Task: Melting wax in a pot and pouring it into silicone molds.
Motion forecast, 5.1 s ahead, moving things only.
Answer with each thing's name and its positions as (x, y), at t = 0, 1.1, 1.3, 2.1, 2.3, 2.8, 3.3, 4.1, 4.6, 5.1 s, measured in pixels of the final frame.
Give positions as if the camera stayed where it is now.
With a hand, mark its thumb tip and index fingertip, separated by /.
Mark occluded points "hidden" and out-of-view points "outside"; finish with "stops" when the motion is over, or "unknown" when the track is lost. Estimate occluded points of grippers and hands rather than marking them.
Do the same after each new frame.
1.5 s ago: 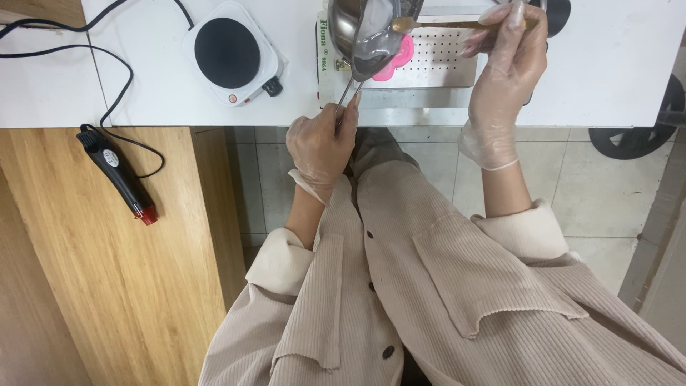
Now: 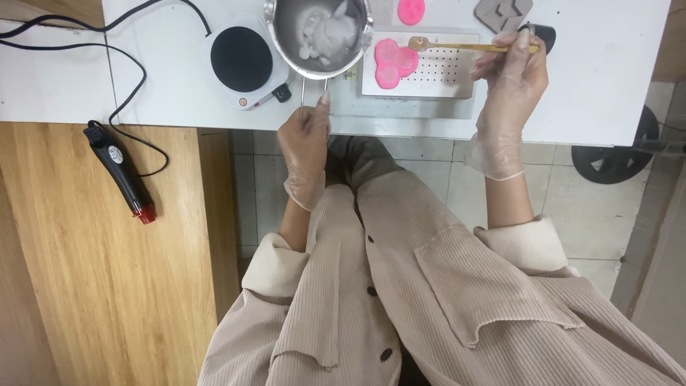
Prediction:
steel melting pot with wire handle: (318, 30) (230, 50) stops
long gold spoon: (469, 46) (486, 45) (482, 48) (445, 56) (447, 53) (447, 51) (440, 52) (448, 45) (440, 48) (436, 55)
left hand: (327, 99)/(328, 129) (274, 100)/(288, 112) (270, 105)/(263, 108) (254, 123)/(234, 120) (252, 123)/(231, 121) (253, 124)/(233, 121) stops
right hand: (525, 37)/(500, 47) (547, 37)/(518, 49) (523, 41)/(503, 49) (470, 50)/(464, 56) (478, 48)/(472, 55) (478, 49)/(473, 55) (467, 51)/(463, 55) (472, 45)/(468, 51) (456, 52)/(455, 55) (450, 58)/(453, 65)

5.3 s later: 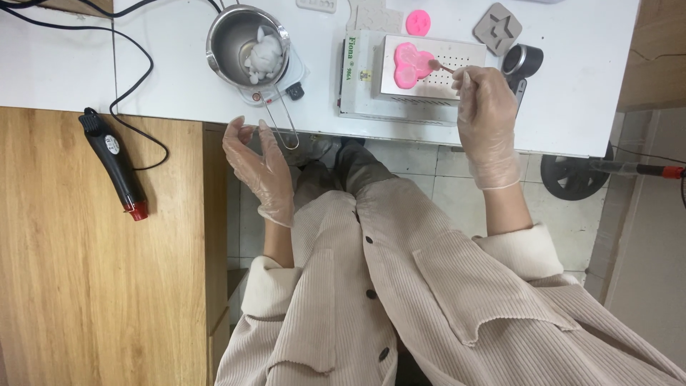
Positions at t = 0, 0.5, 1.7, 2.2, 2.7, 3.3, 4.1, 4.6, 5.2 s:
steel melting pot with wire handle: (248, 46) (248, 46) (248, 46) (248, 46) (248, 46) (251, 53) (250, 58) (255, 56) (261, 56)
long gold spoon: (450, 71) (450, 71) (454, 62) (457, 58) (481, 47) (286, 56) (258, 47) (257, 46) (276, 41)
left hand: (265, 126)/(244, 119) (264, 128)/(244, 120) (265, 129)/(246, 120) (265, 129)/(247, 122) (262, 132)/(244, 125) (284, 129)/(292, 123) (277, 118)/(300, 116) (283, 118)/(306, 123) (275, 115)/(307, 136)
right hand: (463, 75)/(466, 80) (462, 73)/(466, 79) (468, 63)/(469, 67) (472, 62)/(470, 67) (536, 39)/(513, 48) (304, 58)/(297, 51) (262, 41)/(266, 42) (258, 32)/(265, 38) (265, 4)/(276, 18)

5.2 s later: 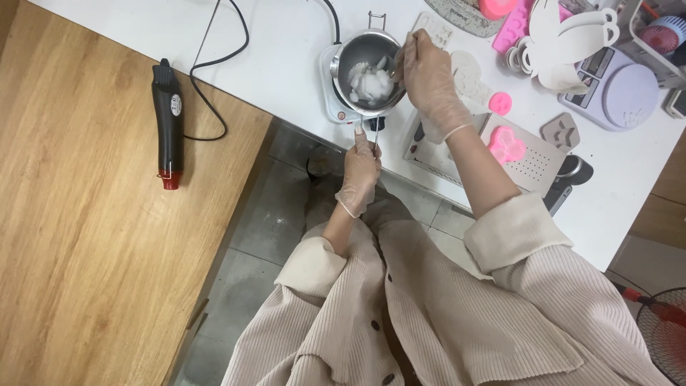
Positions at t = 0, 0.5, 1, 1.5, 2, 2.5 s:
right hand: (407, 35)/(406, 50) (417, 21)/(415, 34) (410, 54)/(408, 61) (408, 69)/(411, 70) (403, 69)/(408, 63) (416, 74)/(413, 73)

